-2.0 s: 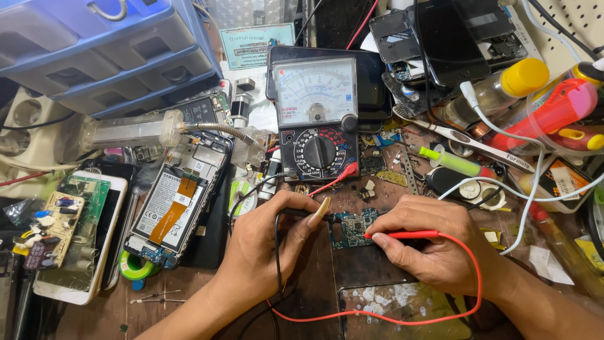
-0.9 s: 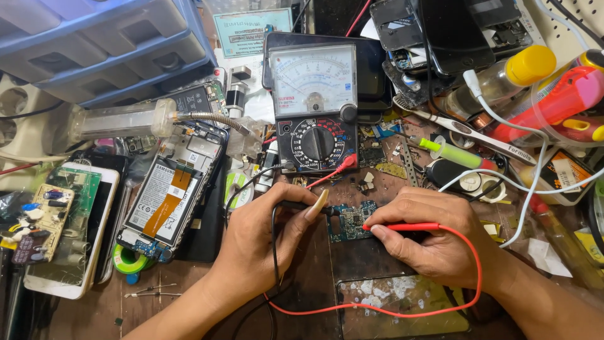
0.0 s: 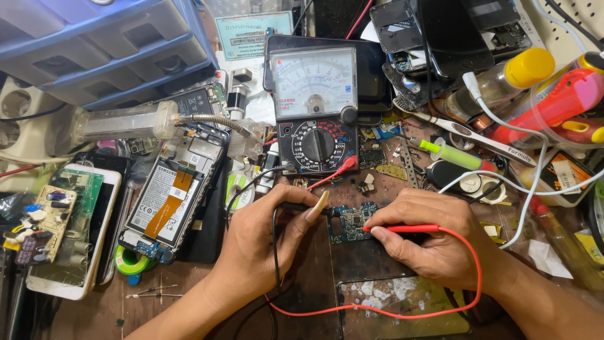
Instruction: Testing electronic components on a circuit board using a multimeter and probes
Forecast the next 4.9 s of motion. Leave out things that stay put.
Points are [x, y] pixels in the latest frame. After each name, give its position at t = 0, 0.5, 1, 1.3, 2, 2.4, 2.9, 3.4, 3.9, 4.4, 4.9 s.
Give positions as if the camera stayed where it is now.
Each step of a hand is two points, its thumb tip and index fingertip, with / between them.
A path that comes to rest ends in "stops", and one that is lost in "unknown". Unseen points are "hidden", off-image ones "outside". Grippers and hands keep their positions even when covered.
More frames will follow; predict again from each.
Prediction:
red multimeter probe: [400, 229] [410, 224] [410, 223] [408, 224] [417, 222] [416, 215] [400, 209] [398, 215] [398, 214] [398, 215] [411, 222]
right hand: [376, 230]/[370, 229] [384, 222]/[384, 228] [382, 223]/[381, 227] [382, 225]/[379, 227] [390, 219]/[380, 213] [376, 228]/[381, 207] [368, 240]/[371, 201] [367, 239]/[370, 208] [368, 240]/[368, 208] [368, 239]/[368, 209] [394, 221]/[375, 204]

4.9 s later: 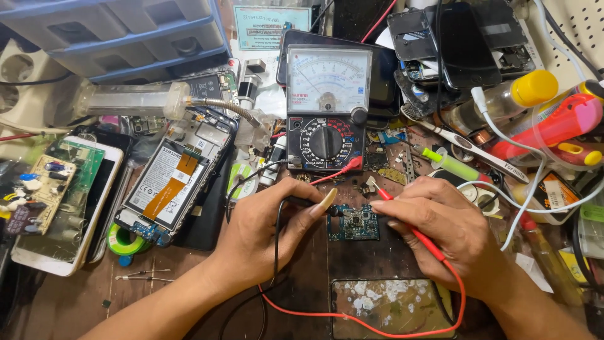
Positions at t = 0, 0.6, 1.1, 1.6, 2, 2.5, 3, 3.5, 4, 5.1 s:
right hand: [395, 224]/[378, 205] [388, 227]/[379, 224] [387, 222]/[381, 226] [386, 222]/[379, 227] [384, 222]/[378, 227] [385, 224]/[379, 227] stops

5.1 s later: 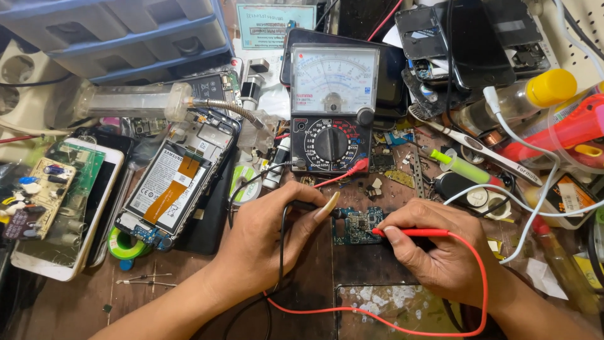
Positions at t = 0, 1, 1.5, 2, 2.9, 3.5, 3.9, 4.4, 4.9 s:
red multimeter probe: [411, 232] [413, 236] [416, 226] [411, 228] [394, 235] [398, 239] [402, 232] [425, 235] [420, 239]
black multimeter probe: [310, 207] [309, 207] [307, 207] [301, 202] [302, 206] [306, 213] [310, 214] [311, 216] [314, 222]
small blue-green circuit board: [358, 227] [358, 227] [359, 225] [361, 228] [357, 248] [359, 236] stops
left hand: [323, 213]/[325, 205] [322, 212]/[324, 204] [321, 210]/[324, 205] [312, 203]/[312, 195] [315, 207]/[315, 201] [318, 214]/[322, 207] [322, 218]/[326, 208] [324, 221]/[329, 211] [328, 226]/[325, 224]
right hand: [389, 231]/[383, 232] [392, 233]/[386, 232] [371, 248]/[382, 212] [376, 247]/[381, 219] [352, 283]/[377, 231] [375, 260]/[376, 232] [369, 263]/[382, 228] [412, 247]/[385, 212] [393, 237]/[383, 224]

